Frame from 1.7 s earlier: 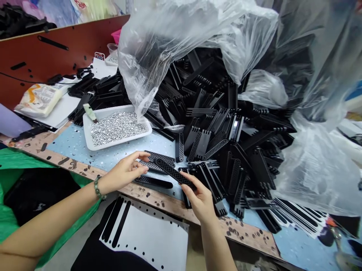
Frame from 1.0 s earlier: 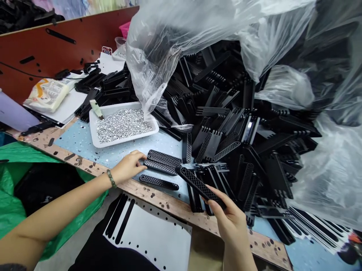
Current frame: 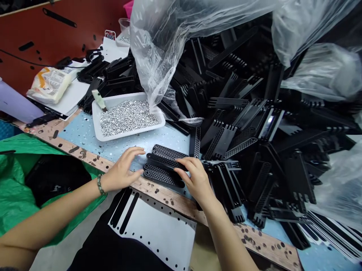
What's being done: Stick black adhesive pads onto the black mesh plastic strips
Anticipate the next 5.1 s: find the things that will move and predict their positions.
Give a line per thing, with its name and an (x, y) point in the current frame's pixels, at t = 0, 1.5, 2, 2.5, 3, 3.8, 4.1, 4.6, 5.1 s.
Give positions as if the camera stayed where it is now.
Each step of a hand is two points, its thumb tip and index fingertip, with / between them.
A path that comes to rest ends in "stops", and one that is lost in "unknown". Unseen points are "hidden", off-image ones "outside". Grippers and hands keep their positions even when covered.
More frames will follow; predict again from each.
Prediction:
pinch of small silver washers: hidden (128, 115) (167, 160) stops
left hand: (142, 170)/(147, 153) (125, 115)/(128, 116) (166, 163)/(167, 164) (156, 163)/(162, 151) (155, 164)/(160, 157) (151, 153)/(158, 152) (151, 156)/(158, 149) (148, 155)/(157, 150) (147, 154)/(154, 147)
right hand: (176, 168)/(173, 161) (135, 115)/(133, 118) (170, 161)/(166, 158) (186, 168)/(177, 159) (186, 166)/(178, 162) (188, 167)/(181, 161) (189, 168)/(181, 161) (189, 168)/(182, 160) (191, 168)/(184, 158)

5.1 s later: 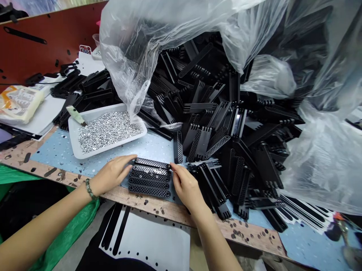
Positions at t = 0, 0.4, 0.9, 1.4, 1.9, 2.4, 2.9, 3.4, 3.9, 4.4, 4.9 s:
left hand: (131, 166)/(138, 157) (154, 178)/(156, 161) (156, 184)/(157, 163) (157, 185)/(157, 163) (158, 184)/(157, 163) (136, 158)/(141, 155) (135, 159)/(139, 161) (135, 163)/(141, 161) (133, 165)/(138, 165) (135, 166)/(141, 161) (135, 166)/(142, 162)
right hand: (175, 173)/(168, 164) (174, 169)/(167, 170) (170, 168)/(174, 175) (174, 176)/(167, 169) (172, 173)/(169, 166) (173, 178)/(167, 167) (171, 174)/(166, 166) (142, 165)/(139, 164) (135, 164)/(139, 166) (143, 167)/(140, 162) (144, 168)/(138, 164)

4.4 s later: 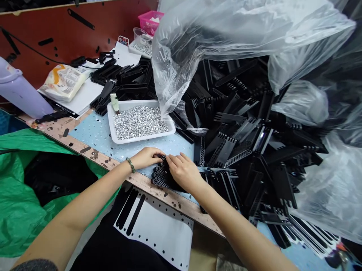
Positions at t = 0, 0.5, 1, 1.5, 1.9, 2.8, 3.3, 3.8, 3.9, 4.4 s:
left hand: (160, 160)/(166, 157) (161, 161)/(166, 158) (162, 160)/(167, 158) (162, 161)/(167, 160) (161, 162)/(166, 159) (162, 161)/(167, 159) (162, 162)/(166, 160) (161, 162)/(166, 160) (161, 161)/(167, 159) (168, 189)/(177, 156)
right hand: (170, 163)/(166, 158) (171, 164)/(165, 159) (171, 164)/(163, 156) (172, 166)/(162, 159) (166, 160)/(164, 161) (168, 166)/(162, 162) (168, 168)/(163, 161) (177, 164)/(170, 156) (189, 161)/(182, 153) (194, 171)/(185, 165)

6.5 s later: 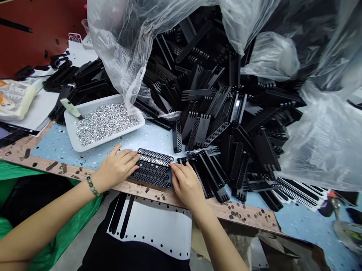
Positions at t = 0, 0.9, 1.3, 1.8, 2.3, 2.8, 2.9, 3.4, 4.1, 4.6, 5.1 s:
left hand: (137, 165)/(141, 157) (134, 166)/(139, 156) (141, 165)/(142, 165) (131, 169)/(141, 165) (132, 174)/(138, 165) (129, 171)/(135, 163) (129, 171)/(135, 163) (130, 175)/(135, 164) (147, 161)/(148, 161) (142, 167)/(146, 169) (133, 183)/(142, 174)
right hand: (175, 172)/(169, 164) (175, 171)/(169, 164) (157, 169)/(155, 168) (169, 175)/(160, 171) (172, 176)/(165, 169) (176, 180)/(166, 170) (175, 182)/(166, 171) (170, 179)/(165, 169) (162, 163)/(156, 161) (165, 179)/(159, 178) (165, 186)/(158, 178)

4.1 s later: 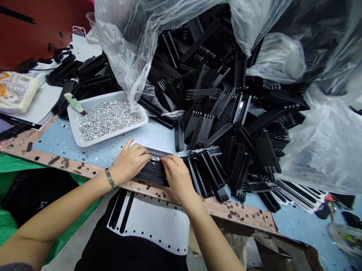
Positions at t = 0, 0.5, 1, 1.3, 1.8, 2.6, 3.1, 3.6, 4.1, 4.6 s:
left hand: (149, 158)/(150, 159) (145, 164)/(148, 166) (135, 179)/(144, 171) (128, 177)/(137, 167) (128, 177)/(136, 169) (131, 170)/(136, 169) (131, 170)/(134, 166) (128, 175)/(135, 168) (129, 179)/(135, 171) (131, 168)/(134, 169)
right hand: (164, 160)/(158, 158) (167, 177)/(161, 175) (166, 183)/(161, 175) (172, 184)/(167, 174) (171, 187)/(166, 174) (170, 183)/(166, 175) stops

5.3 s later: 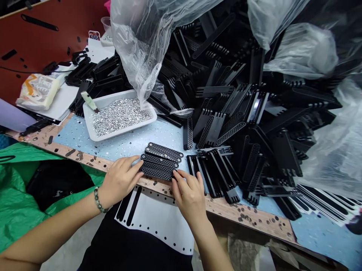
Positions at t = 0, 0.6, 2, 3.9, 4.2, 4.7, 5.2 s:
white backing sheet with black adhesive pads: (154, 217) (154, 217) (154, 217) (154, 217) (155, 215) (156, 221) (163, 219)
black adhesive pad: (134, 206) (134, 206) (134, 206) (134, 206) (134, 206) (136, 214) (149, 214)
left hand: (142, 172)/(145, 162) (162, 160)/(163, 161) (134, 180)/(144, 170) (157, 184)/(168, 148) (159, 180)/(163, 153) (137, 202)/(137, 195) (141, 203)/(141, 197)
right hand: (175, 179)/(172, 171) (175, 162)/(170, 161) (178, 189)/(173, 179) outside/(192, 270) (164, 234)/(161, 217) (143, 210)/(142, 204) (151, 204)/(146, 199)

